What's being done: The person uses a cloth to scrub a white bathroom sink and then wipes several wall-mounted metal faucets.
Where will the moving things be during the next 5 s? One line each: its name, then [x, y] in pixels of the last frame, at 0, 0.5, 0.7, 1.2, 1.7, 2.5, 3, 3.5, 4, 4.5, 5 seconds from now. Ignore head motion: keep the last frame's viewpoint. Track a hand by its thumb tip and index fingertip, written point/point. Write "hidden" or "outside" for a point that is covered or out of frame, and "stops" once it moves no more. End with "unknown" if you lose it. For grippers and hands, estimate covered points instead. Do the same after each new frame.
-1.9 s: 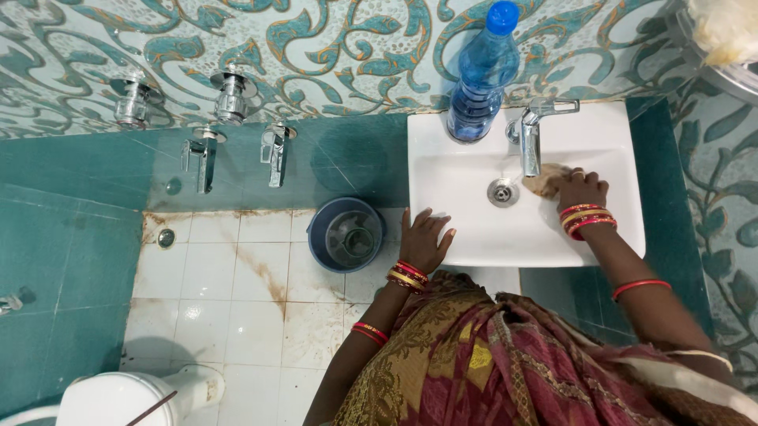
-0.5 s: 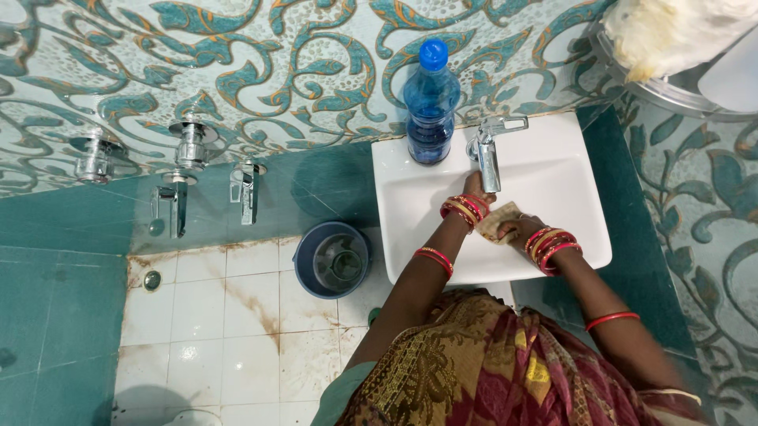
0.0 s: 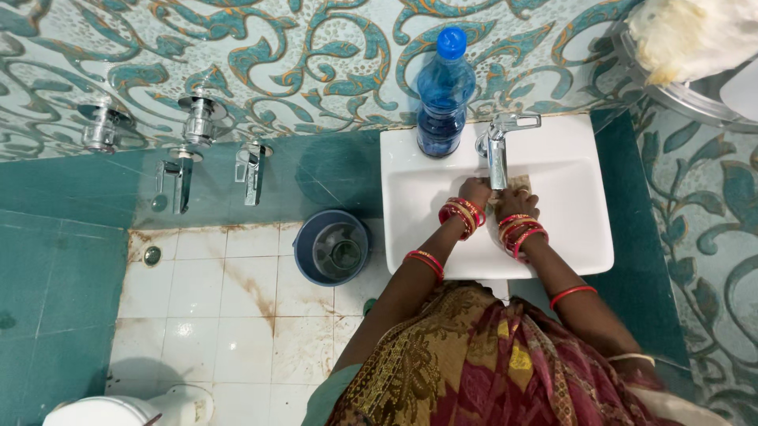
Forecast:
beige cleaning cloth: [515, 189] [470, 207] [459, 196] [466, 200] [473, 230] [452, 232] [436, 221] [297, 99] [352, 114] [392, 210] [397, 77]
chrome sink faucet lever: [519, 121] [519, 121] [519, 121] [519, 121] [519, 121] [490, 144] [514, 150] [514, 150] hidden hidden hidden
left hand: [493, 178]/[491, 184] [443, 216]/[440, 218] [435, 225]/[433, 225] [436, 241]/[435, 237] [478, 244]/[472, 223] [453, 248]/[447, 235] [434, 236]/[430, 224] [309, 129]/[298, 99] [347, 142]/[341, 121] [377, 210]/[384, 193] [335, 172]/[323, 152]
right hand: [501, 204]/[506, 196] [486, 218]/[487, 219] [457, 213]/[465, 203] [468, 221]/[468, 207] [481, 224]/[475, 215] [488, 166]/[501, 149] [503, 191]/[517, 168] [469, 244]/[467, 221] [472, 244]/[470, 227] [414, 204]/[406, 189] [403, 104]/[402, 81]

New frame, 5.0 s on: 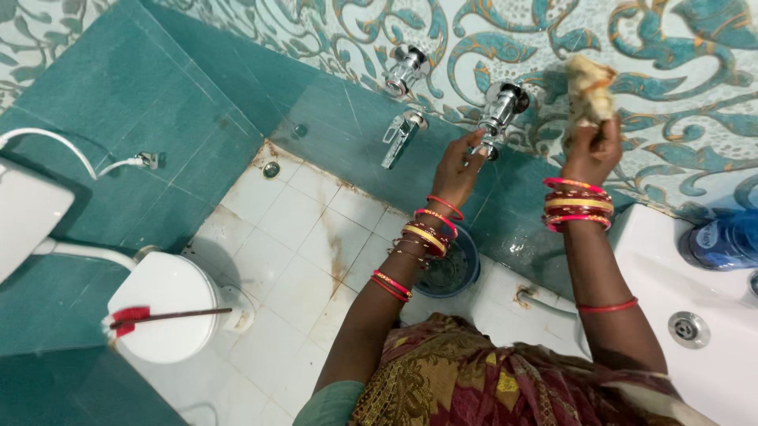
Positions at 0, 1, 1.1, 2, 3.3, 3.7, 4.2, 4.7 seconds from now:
beige cleaning cloth: [590, 93] [539, 91] [532, 89] [514, 108] [416, 53] [430, 45] [405, 44] [400, 110]
left hand: [484, 152]/[481, 132] [506, 125]/[514, 109] [500, 141]/[505, 127] [497, 122]/[501, 100] [402, 75]/[411, 65] [409, 72]/[413, 51] [407, 77]/[411, 65] [387, 134]/[385, 115]
right hand: [581, 120]/[592, 99] [520, 107]/[534, 95] [498, 115]/[498, 98] [523, 127]/[530, 109] [401, 78]/[405, 55] [421, 69]/[426, 50] [398, 71]/[400, 53] [393, 134]/[392, 110]

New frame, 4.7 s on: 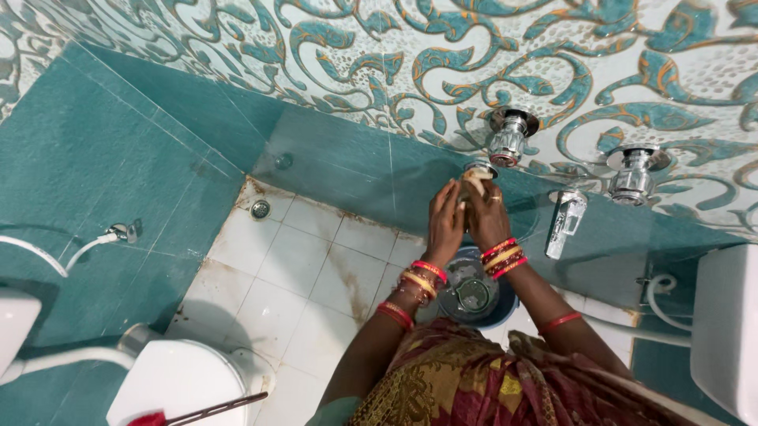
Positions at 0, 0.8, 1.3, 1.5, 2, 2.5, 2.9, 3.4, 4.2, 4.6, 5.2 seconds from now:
beige cleaning cloth: [476, 179] [489, 182] [475, 198] [474, 190] [508, 200] [465, 171] [465, 217] [482, 262] [576, 241] [574, 213] [558, 261]
left hand: [461, 205]/[456, 184] [481, 200]/[484, 181] [466, 232]/[475, 213] [468, 217]/[479, 200] [497, 212]/[504, 199] [462, 188]/[470, 171] [454, 230]/[450, 213] [470, 276]/[469, 266] [556, 262]/[563, 247] [562, 232]/[565, 221] [544, 278]/[547, 265]
right hand: [469, 205]/[468, 179] [489, 204]/[495, 185] [478, 215]/[486, 201] [495, 204]/[497, 189] [508, 204]/[511, 209] [471, 192]/[475, 179] [461, 234]/[473, 213] [487, 277]/[491, 263] [568, 256]/[574, 246] [574, 227]/[584, 216] [557, 282]/[561, 272]

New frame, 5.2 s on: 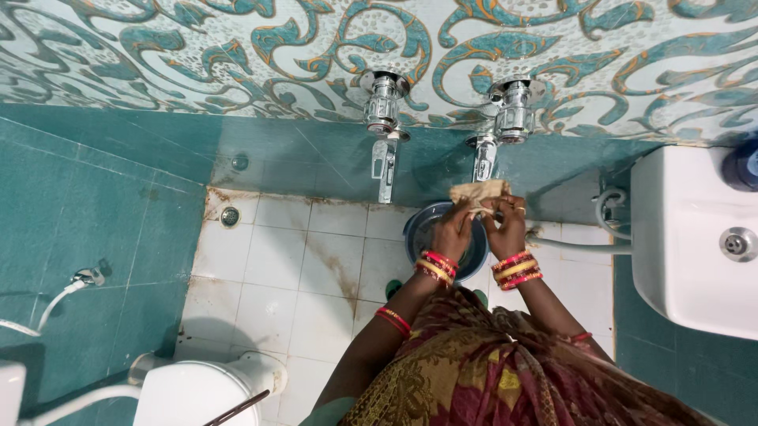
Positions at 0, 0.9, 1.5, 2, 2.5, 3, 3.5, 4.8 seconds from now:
beige cleaning cloth: [480, 194] [484, 165] [494, 205] [539, 65] [504, 50] [532, 36] [309, 37] [546, 36]
left hand: [469, 215]/[469, 201] [480, 192]/[478, 169] [480, 226]/[481, 208] [544, 110]/[558, 83] [497, 84]/[499, 68] [524, 110]/[534, 65] [356, 146]/[330, 115] [389, 138]/[379, 107]
right hand: [484, 215]/[485, 204] [490, 189]/[503, 168] [496, 220]/[497, 205] [556, 88]/[561, 68] [523, 78]/[506, 58] [554, 64]/[560, 33] [349, 55]/[322, 34] [585, 48]/[554, 46]

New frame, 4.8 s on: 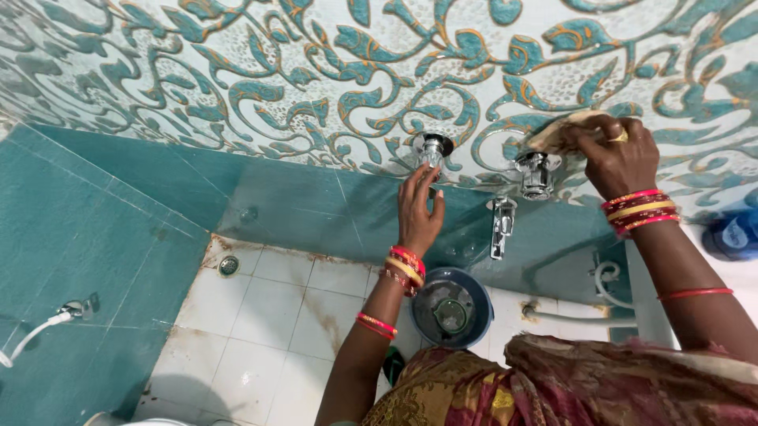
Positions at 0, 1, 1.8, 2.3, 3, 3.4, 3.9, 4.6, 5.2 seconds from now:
beige cleaning cloth: [565, 131] [506, 183] [489, 96] [370, 143] [392, 182] [404, 209] [457, 269] [498, 317] [481, 269]
left hand: [439, 192]/[436, 167] [455, 158]/[461, 155] [400, 171]/[386, 150] [345, 204]/[335, 189] [349, 280]/[342, 265] [359, 297]/[354, 285] [422, 253]/[402, 234] [437, 233]/[424, 201] [437, 247]/[418, 217]
right hand: [594, 142]/[572, 139] [535, 178]/[533, 175] [489, 123]/[498, 96] [364, 156]/[353, 145] [405, 191]/[396, 181] [377, 222]/[380, 210] [463, 259]/[461, 257] [507, 302]/[505, 306] [494, 268]/[491, 274]

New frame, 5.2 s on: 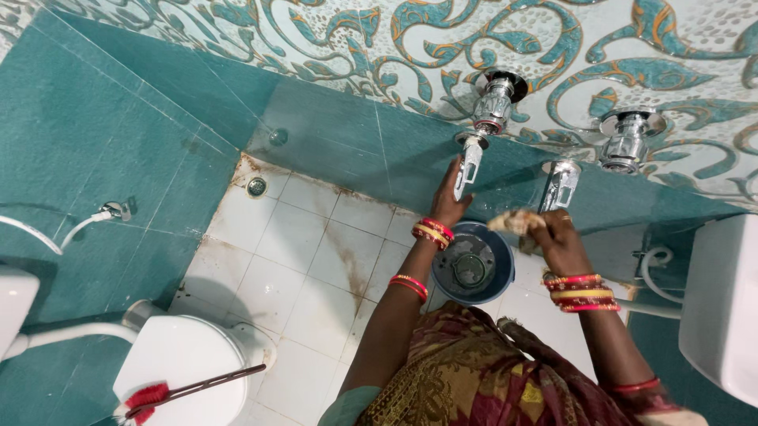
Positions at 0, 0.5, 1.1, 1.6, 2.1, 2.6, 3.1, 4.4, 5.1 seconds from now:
beige cleaning cloth: [518, 225] [491, 162] [525, 185] [587, 183] [567, 169] [670, 158] [538, 175] [574, 172] [634, 90]
left hand: [472, 192]/[458, 155] [482, 183]/[455, 150] [484, 163]/[459, 154] [473, 182]/[452, 149] [470, 187]/[456, 159] [469, 183]/[454, 165] [467, 184]/[453, 163] [463, 186]/[447, 179] [471, 200]/[450, 167]
right hand: [534, 226]/[528, 231] [497, 167]/[503, 160] [541, 189]/[545, 179] [593, 192]/[600, 189] [564, 177]/[568, 171] [641, 180]/[664, 168] [551, 180]/[549, 173] [594, 182]/[621, 164] [606, 115]/[599, 102]

